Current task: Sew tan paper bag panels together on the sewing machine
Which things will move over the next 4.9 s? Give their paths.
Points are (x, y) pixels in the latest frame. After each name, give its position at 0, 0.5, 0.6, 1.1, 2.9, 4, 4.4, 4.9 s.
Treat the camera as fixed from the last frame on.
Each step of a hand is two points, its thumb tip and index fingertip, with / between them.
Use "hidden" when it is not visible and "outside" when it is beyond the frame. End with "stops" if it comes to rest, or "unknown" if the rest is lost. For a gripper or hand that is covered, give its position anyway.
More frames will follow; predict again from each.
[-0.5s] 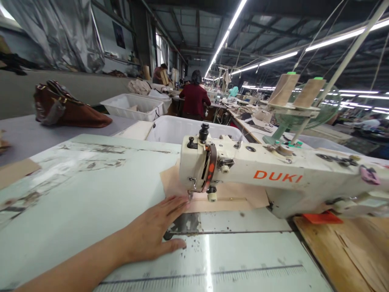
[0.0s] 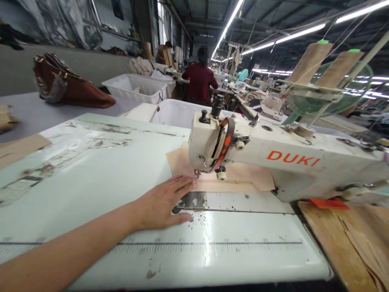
tan panel with zipper: (222, 177) (220, 175) (221, 175) (221, 175) (251, 247) (248, 259) (244, 262) (246, 257)
left hand: (190, 218)/(195, 185) (187, 213)/(196, 187) (187, 213)/(196, 187) (186, 209)/(198, 184) outside (178, 274)/outside (185, 286)/outside outside

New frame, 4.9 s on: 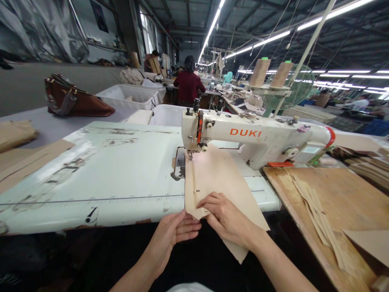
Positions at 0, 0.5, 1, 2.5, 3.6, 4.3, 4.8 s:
tan panel with zipper: (220, 189) (220, 187) (221, 188) (217, 173) (216, 188) (220, 187) (218, 180)
left hand: (190, 210)/(196, 217) (200, 216)/(200, 217) (199, 212)/(200, 218) (192, 188)/(194, 166) (193, 185)/(194, 170) (192, 188)/(196, 173) (188, 182)/(194, 166)
right hand: (210, 213)/(202, 218) (211, 212)/(202, 217) (207, 224)/(197, 218) unknown

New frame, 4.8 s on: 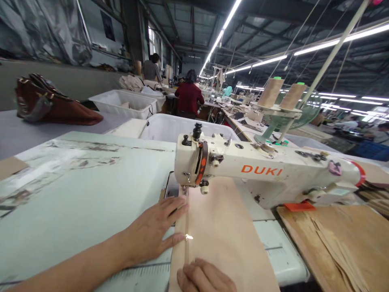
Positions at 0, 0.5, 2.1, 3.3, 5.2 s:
tan panel with zipper: (222, 235) (216, 224) (213, 228) (210, 208) (203, 229)
left hand: (180, 235)/(190, 209) (175, 226)/(189, 209) (172, 241)/(189, 227) (179, 218)/(190, 201) (174, 205)/(186, 200)

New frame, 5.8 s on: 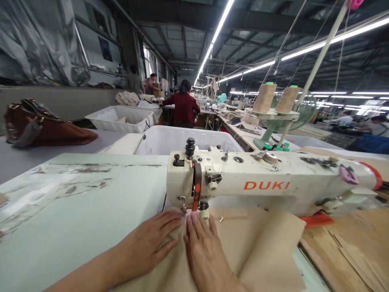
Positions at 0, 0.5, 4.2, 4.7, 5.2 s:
tan panel with zipper: (228, 251) (225, 235) hidden hidden hidden
left hand: (173, 242)/(185, 224) (173, 239)/(184, 219) outside unknown
right hand: (193, 236)/(186, 218) (189, 232)/(185, 215) (243, 270)/(240, 264) outside outside

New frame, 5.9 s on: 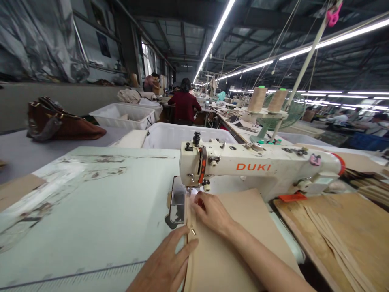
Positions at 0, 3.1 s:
tan bag panel: (18, 191) outside
left hand: (175, 256)/(196, 241) outside

